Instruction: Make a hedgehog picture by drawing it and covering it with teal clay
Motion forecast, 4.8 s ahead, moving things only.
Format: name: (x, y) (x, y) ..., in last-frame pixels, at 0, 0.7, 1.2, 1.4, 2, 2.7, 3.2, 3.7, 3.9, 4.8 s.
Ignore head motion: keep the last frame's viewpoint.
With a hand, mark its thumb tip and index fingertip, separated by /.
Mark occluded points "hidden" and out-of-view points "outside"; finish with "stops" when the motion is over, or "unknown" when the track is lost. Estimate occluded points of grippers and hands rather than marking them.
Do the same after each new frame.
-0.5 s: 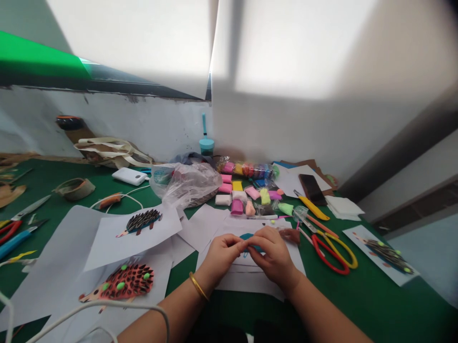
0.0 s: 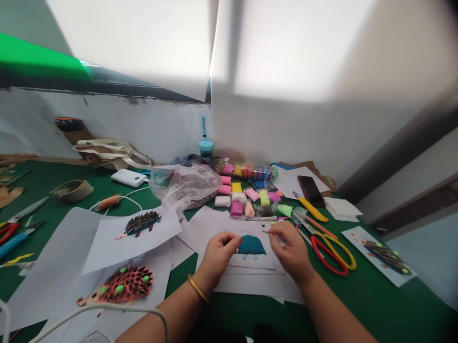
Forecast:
small piece of brown clay: (240, 238) (241, 238) (242, 240) (242, 241) (246, 241) (246, 240) (247, 240) (241, 239) (248, 247) (246, 242)
left hand: (243, 237)/(243, 245) (239, 234)/(248, 241) (242, 236)/(249, 245) (242, 236)/(249, 250) (249, 241)/(251, 246) (248, 242)/(251, 245) (247, 241)/(250, 249) (244, 238)/(244, 252) (251, 247)/(247, 247) (249, 243)/(249, 249)
right hand: (272, 234)/(269, 234) (278, 226)/(273, 222) (251, 242)/(246, 239) (249, 243)/(246, 241) (258, 236)/(250, 231) (257, 242)/(249, 237) stops

